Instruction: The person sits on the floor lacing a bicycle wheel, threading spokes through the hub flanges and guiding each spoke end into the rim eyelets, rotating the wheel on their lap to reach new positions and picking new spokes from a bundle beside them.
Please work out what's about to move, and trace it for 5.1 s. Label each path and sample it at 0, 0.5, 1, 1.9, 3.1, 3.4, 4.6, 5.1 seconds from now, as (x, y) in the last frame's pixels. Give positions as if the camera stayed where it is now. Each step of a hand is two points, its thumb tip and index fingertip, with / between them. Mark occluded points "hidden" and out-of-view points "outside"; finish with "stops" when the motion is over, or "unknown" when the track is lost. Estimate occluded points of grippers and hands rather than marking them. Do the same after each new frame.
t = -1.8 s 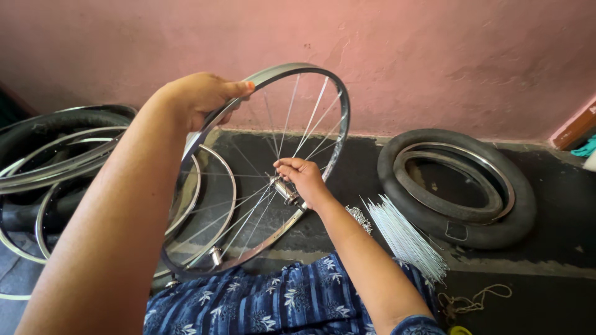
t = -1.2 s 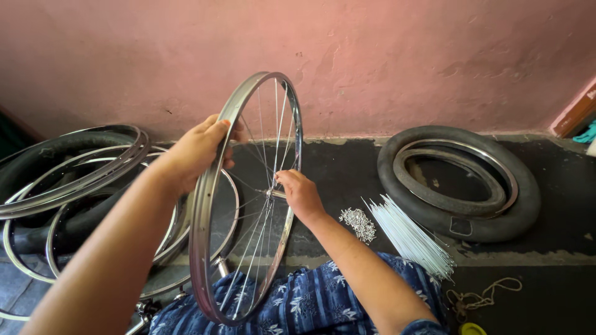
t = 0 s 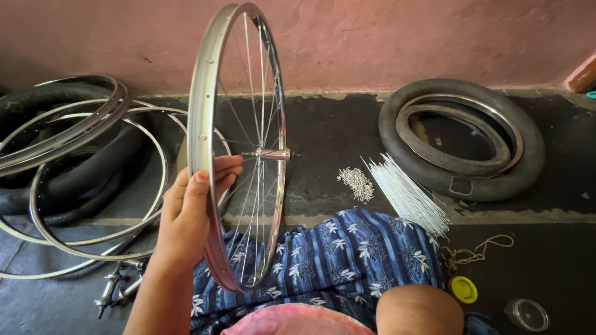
partly laced bicycle wheel: (261, 154) (257, 152) (260, 151) (269, 148) (262, 118) (258, 126) (298, 157) (299, 158)
left hand: (199, 172)/(225, 161) (193, 176)/(216, 165) (202, 179)/(225, 166) (206, 174)/(226, 160) (191, 131)/(214, 124) (234, 140)/(251, 141) (344, 215)/(340, 214) (336, 218)/(339, 216)

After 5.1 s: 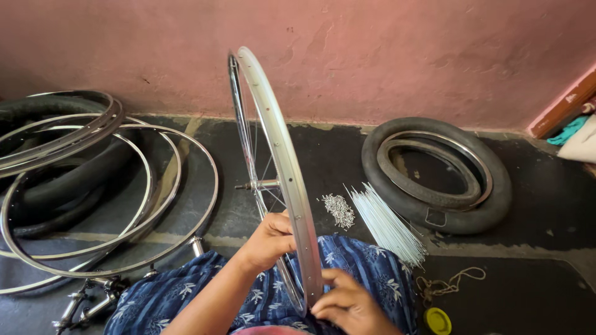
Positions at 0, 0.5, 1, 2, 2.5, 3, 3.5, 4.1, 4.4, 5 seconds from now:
partly laced bicycle wheel: (273, 183) (270, 187) (271, 187) (270, 186) (270, 185) (272, 186) (273, 186) (274, 186) (275, 185) (256, 175)
small silver spoke nipple: hidden (320, 260) (307, 252) (308, 251) (310, 256) hidden hidden hidden hidden hidden
left hand: (303, 243)/(308, 241) (299, 251)/(304, 247) (302, 252)/(307, 248) (305, 248)/(309, 247) (307, 252)/(312, 249) (307, 255)/(314, 254) (306, 254)/(315, 257) (304, 255)/(313, 261) (309, 259)/(315, 263) (280, 284)/(270, 239)
right hand: (318, 315)/(316, 311) (322, 262)/(325, 254) (310, 259)/(308, 251) (309, 259)/(310, 253) (312, 266)/(311, 257) (321, 280)/(328, 268) (322, 289)/(327, 274) (322, 292)/(325, 278) (325, 299)/(333, 285) (299, 250)/(296, 239)

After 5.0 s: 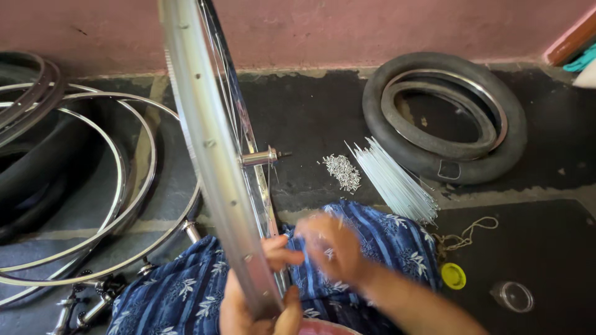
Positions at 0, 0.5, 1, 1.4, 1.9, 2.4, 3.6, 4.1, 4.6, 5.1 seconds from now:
partly laced bicycle wheel: (244, 159) (240, 157) (227, 151) (218, 145) (219, 144) (216, 145) (223, 146) (245, 153) stops
thin metal spoke: hidden hidden hidden (366, 127) (317, 141) (300, 144) (276, 148) (281, 147) (273, 147) (176, 136)
left hand: (294, 292)/(274, 240) (242, 281)/(251, 266) (184, 259)/(184, 230) (137, 276)/(113, 226) (121, 278)/(85, 230) (112, 280)/(82, 229) (154, 280)/(124, 246) (169, 228)/(150, 203) (210, 129)/(214, 125) (115, 110)/(118, 106)
right hand: (310, 242)/(304, 228) (383, 193)/(396, 178) (389, 187)/(395, 177) (364, 113)/(362, 108) (340, 134)/(328, 136) (331, 138)/(319, 140) (293, 147)/(283, 147) (278, 154)/(273, 144) (281, 153)/(277, 137) (277, 155)/(268, 140)

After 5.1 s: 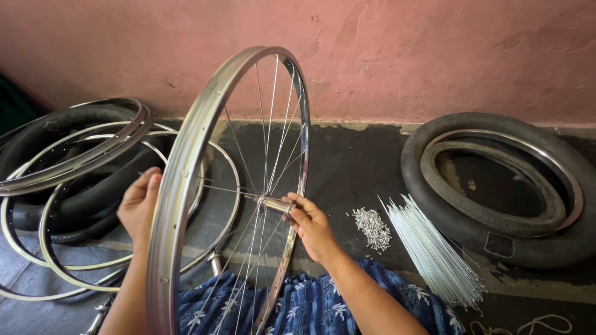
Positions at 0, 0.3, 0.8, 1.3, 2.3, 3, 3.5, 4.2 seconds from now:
partly laced bicycle wheel: (263, 202) (260, 201) (261, 201) (255, 204) (265, 210) (262, 216) (256, 201) (257, 214)
thin metal spoke: (200, 185) (211, 169) (240, 154) (230, 152) (230, 235) (224, 233) (210, 197) (202, 205)
left hand: (156, 161)/(159, 157) (186, 138)/(170, 138) (237, 121)/(231, 109) (225, 144)/(236, 136) (164, 272)/(196, 247) (200, 297)/(194, 242) (170, 245)/(177, 191) (145, 243)/(161, 190)
right hand: (293, 209)/(288, 193) (285, 211)/(280, 193) (284, 212)/(279, 195) (284, 216)/(277, 203) (289, 222)/(284, 207) (365, 209)/(362, 203) (339, 210)/(343, 211) (341, 220)/(337, 217)

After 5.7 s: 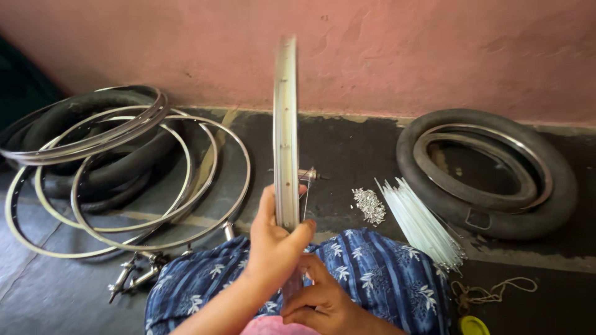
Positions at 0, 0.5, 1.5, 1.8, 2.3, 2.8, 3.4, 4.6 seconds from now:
small silver spoke nipple: hidden hidden (331, 201) (324, 197) (320, 202) (317, 200) (321, 220) (323, 259)
left hand: (308, 226)/(299, 194) (312, 220)/(312, 212) (323, 205)/(326, 206) (327, 204)/(331, 203) (325, 202)/(328, 201) (322, 198)/(329, 195) (318, 210)/(328, 217) (313, 216)/(324, 219)
right hand: (287, 323)/(287, 311) (317, 318)/(318, 309) (339, 214)/(336, 200) (334, 211)/(325, 194) (325, 210)/(325, 200) (321, 220)/(317, 204) (331, 243)/(333, 227) (313, 281)/(331, 267)

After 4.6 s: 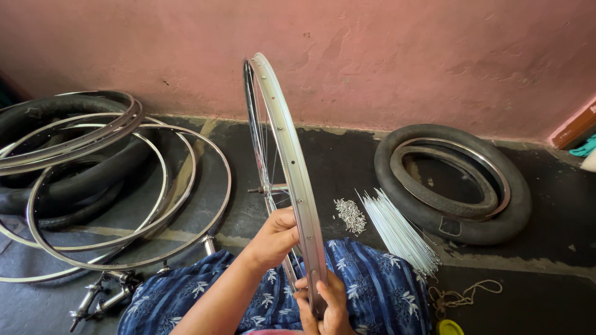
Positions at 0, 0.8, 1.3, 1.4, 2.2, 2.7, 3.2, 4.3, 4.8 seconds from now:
partly laced bicycle wheel: (283, 188) (283, 186) (285, 184) (285, 184) (278, 176) (258, 170) (255, 167) (217, 158) (220, 159)
left hand: (305, 229)/(315, 232) (296, 210)/(298, 204) (303, 198)/(307, 199) (297, 198)/(308, 198) (267, 207)/(272, 174) (236, 246)/(222, 215) (197, 249)/(176, 222) (134, 236)/(108, 185) (134, 239)/(112, 186)
right hand: (302, 296)/(324, 281) (305, 295)/(320, 280) (305, 291)/(319, 279) (303, 292)/(317, 279) (279, 294)/(284, 275) (235, 307)/(221, 316) (378, 213)/(377, 211) (390, 219)/(395, 217) (336, 165)/(332, 157)

